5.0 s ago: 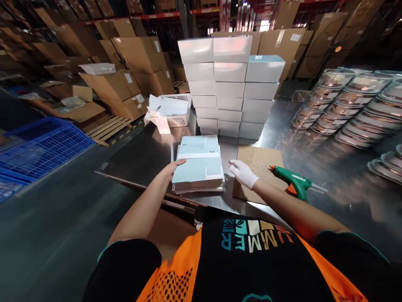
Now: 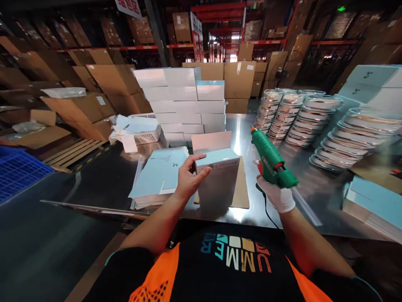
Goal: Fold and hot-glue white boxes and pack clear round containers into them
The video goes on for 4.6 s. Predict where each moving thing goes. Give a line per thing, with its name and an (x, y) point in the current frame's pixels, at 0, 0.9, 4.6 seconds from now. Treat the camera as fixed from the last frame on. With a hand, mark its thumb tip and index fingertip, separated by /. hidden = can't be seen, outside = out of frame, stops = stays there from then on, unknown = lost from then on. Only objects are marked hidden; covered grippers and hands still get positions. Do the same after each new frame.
white and pale blue box: (217, 176) (219, 185) (221, 185)
left hand: (211, 167)/(205, 158) (206, 165)/(205, 158) (213, 205)/(205, 188)

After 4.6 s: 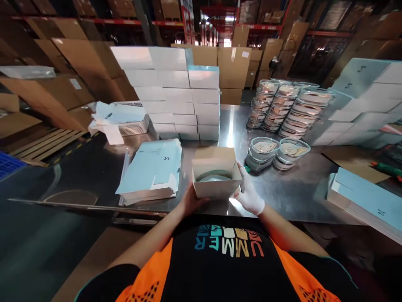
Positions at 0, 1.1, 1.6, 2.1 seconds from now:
green hot glue gun: hidden (254, 166) (235, 173) (234, 184)
white and pale blue box: (216, 179) (205, 177) (213, 179) (203, 183)
left hand: (208, 198)/(199, 181) (193, 173)/(190, 165) (214, 180)/(206, 169) (199, 174)/(194, 166)
right hand: (235, 191)/(234, 159) (246, 184)/(248, 173) (230, 183)/(234, 184) (243, 173)/(240, 177)

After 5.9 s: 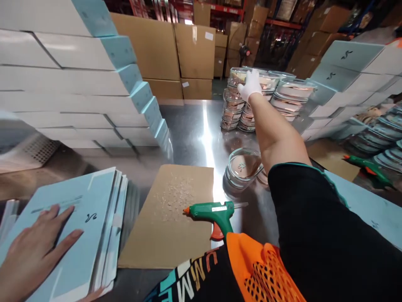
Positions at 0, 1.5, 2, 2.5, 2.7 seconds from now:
white and pale blue box: (60, 226) (64, 233) (19, 248) (122, 290) (126, 266)
stack of clear round containers: (235, 101) (232, 115) (253, 118) stops
left hand: (75, 230)/(68, 203) (49, 227)/(13, 244) outside unknown
right hand: (239, 84)/(249, 72) (230, 92)/(227, 93) (294, 116)/(283, 95) (172, 300)/(168, 207) outside/(143, 238)

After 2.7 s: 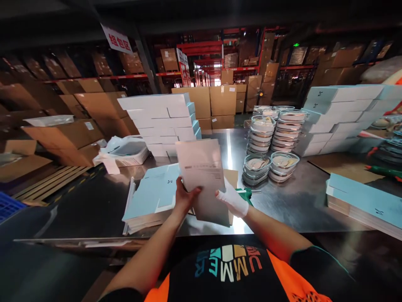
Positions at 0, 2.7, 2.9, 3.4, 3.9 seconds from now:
white and pale blue box: (202, 180) (213, 195) (215, 199) (210, 190) (194, 155)
left hand: (202, 189)/(186, 174) (199, 182)/(197, 174) (203, 187)/(200, 181) (206, 198)/(206, 186) (190, 182)/(182, 170)
right hand: (217, 186)/(209, 170) (238, 173)/(234, 174) (225, 175)/(220, 168) (213, 196)/(206, 184) (257, 165)/(255, 168)

